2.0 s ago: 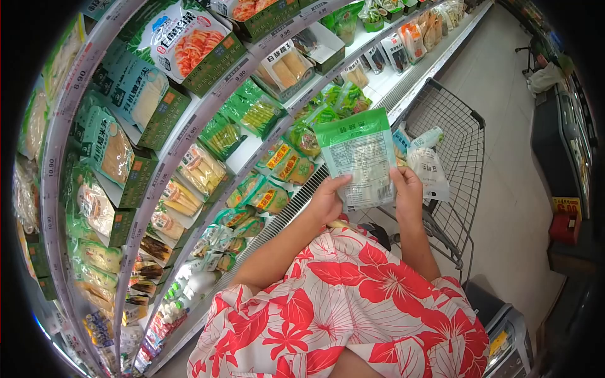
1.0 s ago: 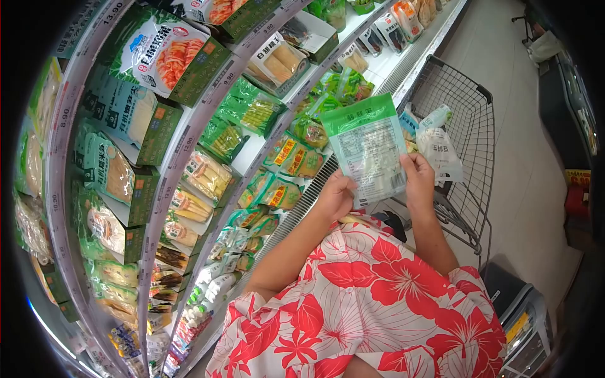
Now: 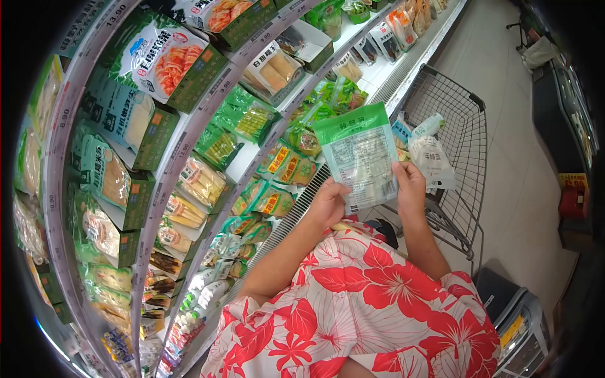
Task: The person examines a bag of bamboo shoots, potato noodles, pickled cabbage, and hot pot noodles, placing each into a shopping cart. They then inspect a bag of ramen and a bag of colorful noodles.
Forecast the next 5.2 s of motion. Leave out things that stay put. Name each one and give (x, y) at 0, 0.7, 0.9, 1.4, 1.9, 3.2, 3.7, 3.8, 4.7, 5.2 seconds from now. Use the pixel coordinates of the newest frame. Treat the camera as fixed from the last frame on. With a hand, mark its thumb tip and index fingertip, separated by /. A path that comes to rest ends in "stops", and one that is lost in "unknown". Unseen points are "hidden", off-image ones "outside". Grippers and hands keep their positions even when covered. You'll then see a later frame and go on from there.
left hand: (349, 190)/(356, 166) (347, 190)/(355, 167) (348, 188)/(355, 167) (350, 185)/(355, 165) (351, 182)/(357, 166) (347, 175)/(363, 165) (329, 171)/(357, 166) (329, 171)/(357, 165) (345, 193)/(360, 172) (347, 195)/(361, 173)
right hand: (396, 163)/(392, 165) (396, 164)/(392, 166) (396, 164)/(391, 166) (396, 164)/(392, 166) (403, 162)/(399, 165) (399, 167)/(404, 156) (393, 167)/(387, 165) stops

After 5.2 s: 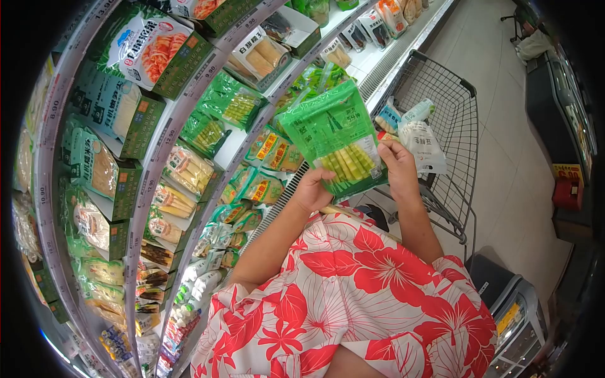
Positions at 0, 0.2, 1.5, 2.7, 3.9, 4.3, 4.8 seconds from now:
green bag of bamboo shoots: (334, 140) (334, 140) (323, 133) (322, 145) (330, 138) (332, 138) (373, 162)
left hand: (333, 174)/(347, 153) (332, 176)/(347, 153) (322, 164)/(334, 143) (319, 164)/(343, 153) (336, 170)/(347, 153) (337, 166)/(349, 154) (344, 171)/(359, 164)
right hand: (381, 145)/(375, 144) (381, 145)/(375, 144) (377, 148)/(370, 145) (371, 152)/(364, 146) (377, 147)/(372, 145) (375, 148)/(373, 147) (385, 185)/(386, 173)

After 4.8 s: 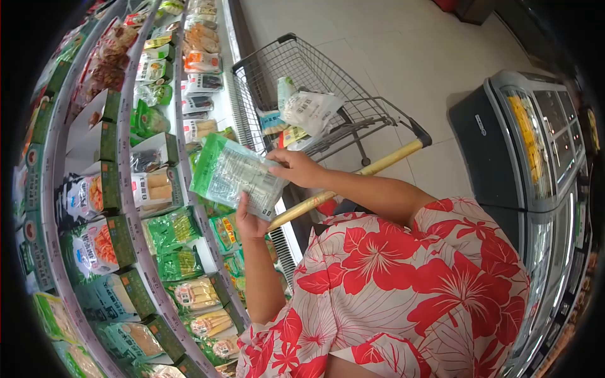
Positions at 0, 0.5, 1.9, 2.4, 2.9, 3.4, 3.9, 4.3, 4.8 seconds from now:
green bag of bamboo shoots: (238, 177) (255, 163) (177, 268) (163, 248) (169, 235) (168, 231) stops
left hand: (244, 199)/(252, 182) (250, 188)/(252, 177) (195, 267)/(198, 256) (178, 262)/(180, 259) (194, 230)/(190, 237) (196, 231)/(191, 236) (191, 258)/(187, 273) (172, 263)/(173, 261) (170, 259)/(172, 259)
right hand: (273, 175)/(267, 167) (280, 166)/(276, 157) (193, 236)/(186, 223) (174, 238)/(174, 234) (180, 221)/(176, 217) (194, 228)/(181, 219) (197, 237)/(185, 229) (191, 263)/(188, 249) (183, 259)/(183, 256)

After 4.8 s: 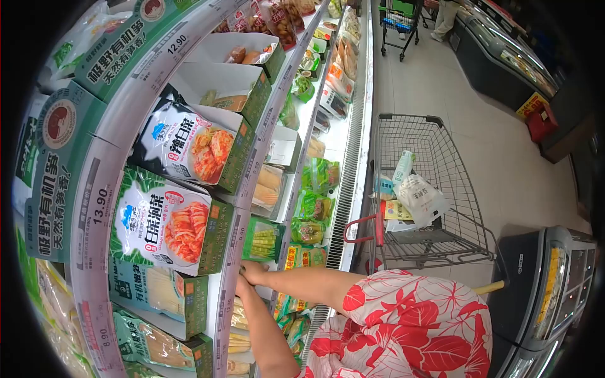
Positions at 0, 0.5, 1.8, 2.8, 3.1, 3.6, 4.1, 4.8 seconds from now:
green bag of bamboo shoots: (248, 273) (258, 275) (425, 221) (424, 236) (407, 259) (393, 283) (307, 320) (261, 285)
left hand: (230, 266)/(229, 265) (249, 290)/(248, 284) (422, 236)/(419, 223) (418, 238)/(423, 226) (404, 259)/(437, 257) (370, 288)/(429, 282) (292, 326)/(343, 318) (256, 301)/(256, 294)
right hand: (238, 269)/(236, 265) (260, 264)/(263, 263) (447, 229)/(436, 225) (469, 243)/(448, 241) (473, 239)/(449, 240) (449, 262)/(419, 263) (358, 303)/(338, 296) (279, 287)/(277, 277)

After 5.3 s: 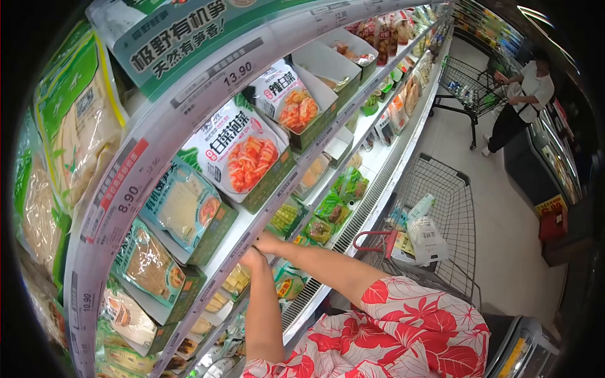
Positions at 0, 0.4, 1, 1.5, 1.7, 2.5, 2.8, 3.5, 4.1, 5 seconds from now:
green bag of bamboo shoots: (285, 215) (285, 215) (286, 214) (274, 226) (263, 241) (259, 240) (258, 246) (258, 246) (258, 246) hidden
green bag of bamboo shoots: hidden hidden hidden (291, 206) (286, 211) (281, 214) (281, 214) (281, 208) (286, 218) (260, 240)
left hand: (238, 235)/(237, 228) (241, 227)/(237, 228) (266, 222)/(263, 224) (257, 232)/(256, 230) (245, 246)/(245, 242) (271, 231)/(265, 227) (269, 221)/(264, 216) (268, 213)/(267, 213) (270, 216)/(270, 218) (276, 247)/(268, 234)
right hand: (247, 237)/(249, 228) (242, 231)/(244, 221) (281, 230)/(282, 230) (283, 216)/(289, 204) (270, 233)/(272, 228) (279, 209)/(283, 203) (282, 211)/(289, 198) (283, 212)/(291, 200) (287, 216)/(289, 205) (265, 238)/(268, 225)

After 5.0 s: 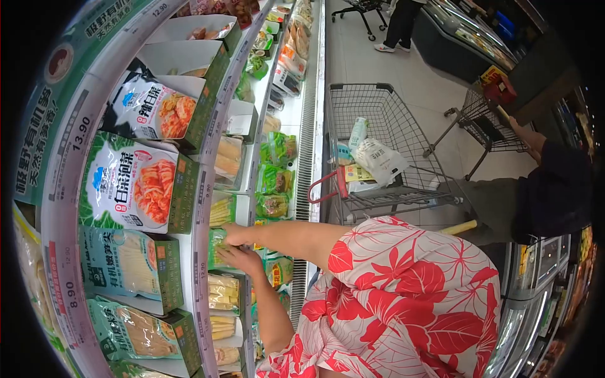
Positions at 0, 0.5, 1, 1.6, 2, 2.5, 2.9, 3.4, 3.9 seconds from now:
wire shopping cart with yellow handle: (380, 156) (380, 156) (379, 158) (378, 150) (374, 137) (371, 112) (369, 95) (367, 84) (363, 80)
left hand: (238, 246)/(224, 240) (251, 244)/(230, 241) (277, 253)/(253, 251) (386, 212)/(375, 201) (382, 182)/(372, 178) (381, 137)/(371, 133) (378, 108)/(370, 107) (365, 87)/(360, 87) (361, 75)/(358, 79)
right hand: (224, 244)/(221, 231) (290, 216)/(284, 206) (407, 235)/(407, 222) (403, 222)/(405, 218) (407, 193)/(407, 186) (400, 139)/(398, 134) (393, 108)/(391, 106) (382, 90)/(379, 95) (382, 88)/(372, 85)

